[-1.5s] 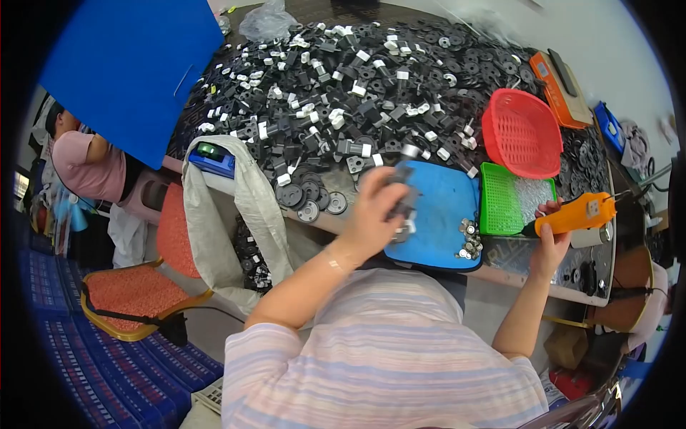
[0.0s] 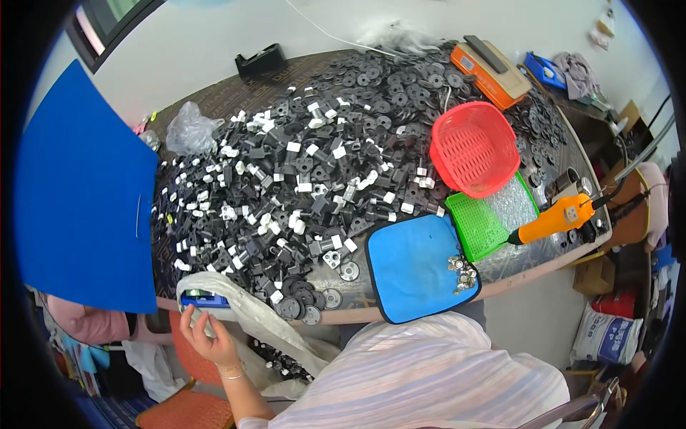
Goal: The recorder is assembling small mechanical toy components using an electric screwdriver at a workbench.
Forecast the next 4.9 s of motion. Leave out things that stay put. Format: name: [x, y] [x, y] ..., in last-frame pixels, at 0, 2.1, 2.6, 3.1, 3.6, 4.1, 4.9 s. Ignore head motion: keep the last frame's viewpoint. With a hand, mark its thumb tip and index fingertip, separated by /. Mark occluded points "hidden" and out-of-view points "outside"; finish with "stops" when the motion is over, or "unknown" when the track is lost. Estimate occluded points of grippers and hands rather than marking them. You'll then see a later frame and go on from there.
left hand: [207, 317]/[204, 313] [344, 324]/[345, 324] [322, 273]/[330, 274] [335, 304]/[335, 311] [323, 247]/[288, 195] [332, 200]/[312, 161] [322, 181]/[309, 142]
right hand: [486, 307]/[486, 310] [468, 298]/[468, 287] [472, 308]/[473, 298] [470, 304]/[472, 295] [452, 311]/[452, 299] [464, 329]/[456, 318] [479, 292]/[480, 288]

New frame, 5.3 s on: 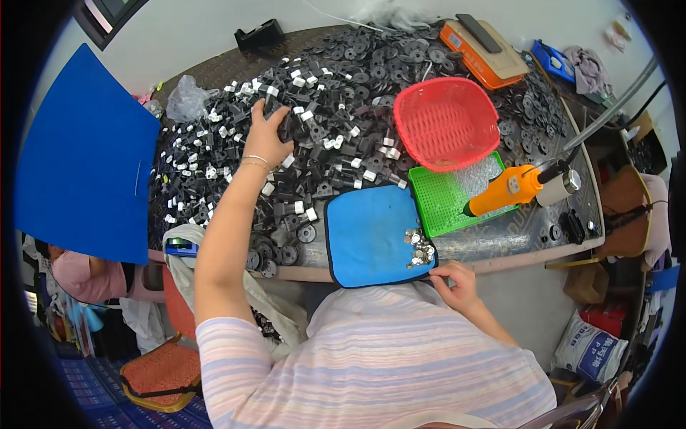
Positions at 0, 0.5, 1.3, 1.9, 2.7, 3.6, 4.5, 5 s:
left hand: [289, 143]/[287, 108] [378, 265]/[383, 201] [345, 262]/[343, 248] [356, 259]/[341, 245] [351, 262]/[351, 250] [350, 243]/[344, 230] [345, 254]/[340, 241] [361, 267]/[359, 256]
right hand: [432, 277]/[432, 274] [397, 265]/[394, 243] [379, 240]/[374, 213] [378, 259]/[387, 231] [393, 204]/[386, 196] [386, 202]/[385, 198] [415, 245]/[413, 241] [394, 252]/[389, 247]

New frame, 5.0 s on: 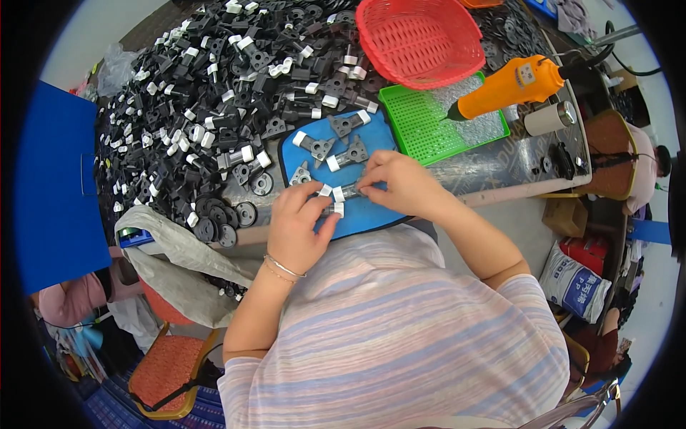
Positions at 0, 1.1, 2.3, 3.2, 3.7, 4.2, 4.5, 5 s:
small metal bearing: hidden hidden hidden hidden [378, 185] [360, 188] stops
left hand: [332, 216]/[328, 203] [333, 208]/[330, 196] [289, 198]/[304, 182] [394, 212]/[392, 207] [379, 220]/[377, 217] [347, 220]/[342, 213] [349, 220]/[346, 211] [330, 218]/[333, 210]
right hand: [369, 192]/[363, 186] [357, 188]/[354, 181] [380, 171]/[378, 163] [411, 203]/[409, 198] [387, 192]/[384, 180] [397, 209]/[395, 198] [398, 212]/[397, 203] [348, 216]/[341, 205]

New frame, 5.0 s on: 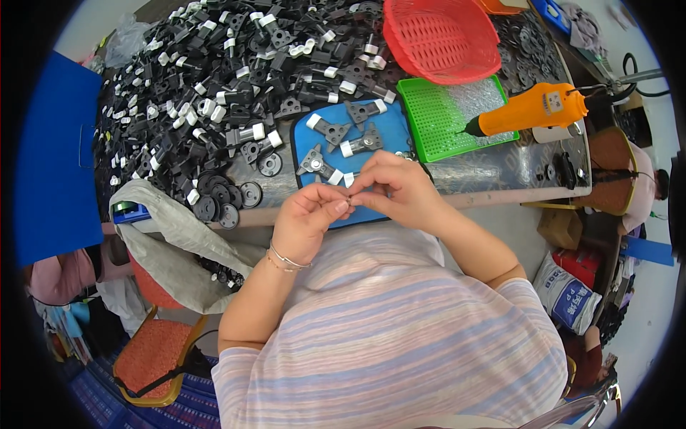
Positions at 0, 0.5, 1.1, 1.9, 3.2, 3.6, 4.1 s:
small metal bearing: [349, 199] [337, 198] [361, 109] stops
small metal bearing: hidden hidden hidden [397, 154] hidden [330, 133] [330, 132]
left hand: [341, 203]/[343, 196] [328, 201]/[329, 197] [303, 203]/[303, 192] [324, 207]/[322, 201] [283, 210]/[279, 205] [280, 206]/[276, 203] [270, 197]/[262, 188]
right hand: [359, 203]/[353, 191] [345, 210]/[337, 189] [368, 116]/[366, 107] [404, 163]/[404, 154] [336, 138]/[337, 129] [338, 134]/[339, 127] [338, 132]/[339, 127]

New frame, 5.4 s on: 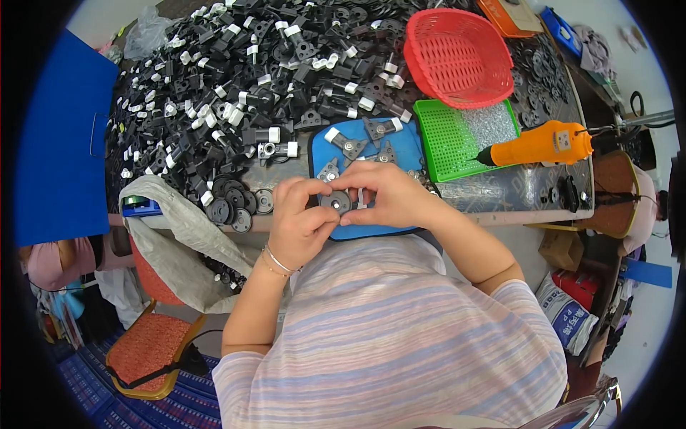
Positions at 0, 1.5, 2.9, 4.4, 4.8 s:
black round plastic disc: [337, 203] [336, 173] stops
black round plastic disc: hidden [311, 188] [320, 200] [340, 208] [337, 206]
left hand: [332, 220]/[331, 218] [322, 186]/[318, 165] [321, 219]/[310, 188] [343, 224]/[330, 195] [340, 226]/[327, 194]
right hand: [346, 222]/[329, 187] [348, 189]/[340, 160] [348, 207]/[330, 180] [354, 218]/[342, 195] [352, 220]/[342, 194]

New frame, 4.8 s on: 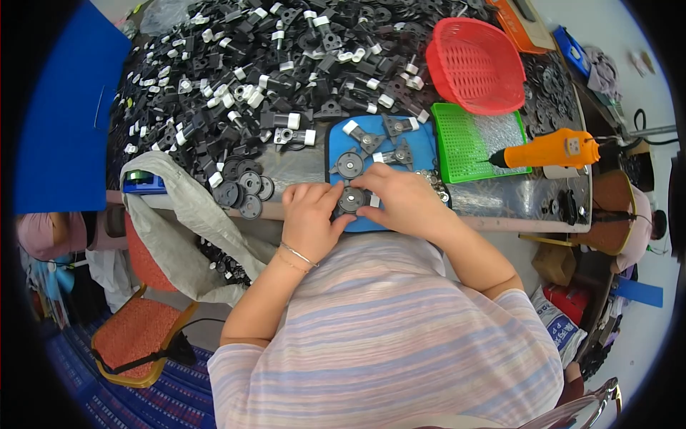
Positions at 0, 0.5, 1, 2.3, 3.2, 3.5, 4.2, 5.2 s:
black round plastic disc: hidden hidden hidden [255, 173] [391, 178] [403, 200] [399, 156] [397, 156]
left hand: [350, 219]/[341, 186] [243, 204]/[222, 184] [242, 199]/[238, 192] [260, 166]/[258, 165] [383, 195]/[378, 157] [404, 215]/[393, 180] [395, 174]/[401, 142] [399, 171]/[394, 145]
right hand: [364, 213]/[356, 186] [360, 216]/[352, 186] [362, 214]/[353, 185] [360, 214]/[353, 193] [392, 191]/[390, 179] [398, 206]/[407, 195] [426, 206]/[437, 196] [427, 207]/[434, 203]

